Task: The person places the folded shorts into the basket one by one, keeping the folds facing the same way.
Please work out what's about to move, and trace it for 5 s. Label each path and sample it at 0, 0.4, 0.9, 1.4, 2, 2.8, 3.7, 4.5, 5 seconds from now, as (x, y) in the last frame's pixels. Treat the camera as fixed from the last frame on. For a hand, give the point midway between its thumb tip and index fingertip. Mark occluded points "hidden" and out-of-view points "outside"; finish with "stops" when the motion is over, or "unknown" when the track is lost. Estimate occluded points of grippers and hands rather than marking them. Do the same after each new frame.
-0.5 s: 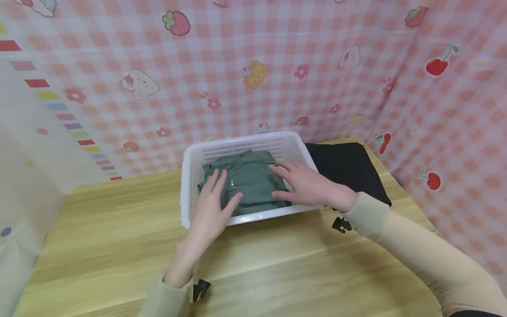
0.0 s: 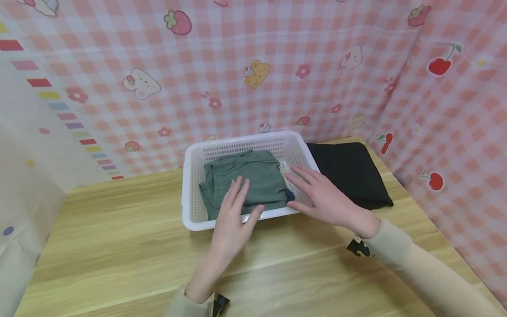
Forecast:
folded black shorts: (350, 173) (350, 173) (350, 173) (345, 175) (348, 184) (360, 205) (361, 226) (357, 237) (353, 249)
left hand: (254, 191) (269, 197) (290, 207) (318, 223) (322, 221) (326, 206) (327, 219) (319, 213) (316, 221)
right hand: (285, 188) (304, 187) (333, 178) (349, 179) (353, 192) (366, 193) (364, 206) (365, 211) (361, 219)

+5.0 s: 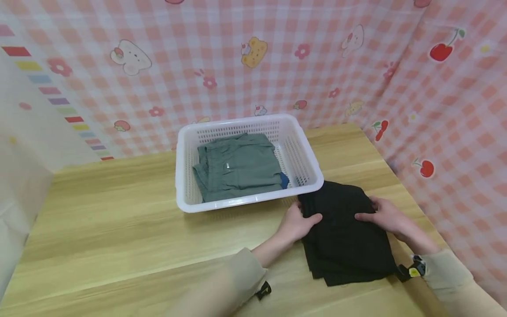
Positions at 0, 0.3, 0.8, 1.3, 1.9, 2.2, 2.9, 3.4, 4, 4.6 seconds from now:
folded black shorts: (345, 233) (339, 237) (322, 243) (301, 250) (268, 257) (260, 257) (263, 258) (267, 258) (268, 245) (258, 221)
left hand: (309, 207) (305, 212) (293, 213) (273, 227) (244, 230) (236, 230) (237, 230) (239, 234) (236, 227) (225, 212)
right hand: (353, 205) (342, 211) (329, 216) (308, 220) (277, 219) (270, 219) (272, 220) (275, 221) (282, 215) (286, 198)

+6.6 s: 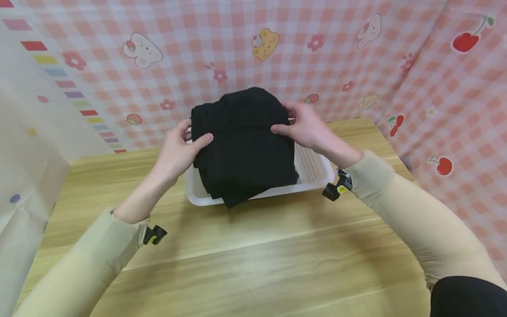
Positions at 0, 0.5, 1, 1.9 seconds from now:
folded black shorts: hidden (245, 147) (248, 158) (248, 161)

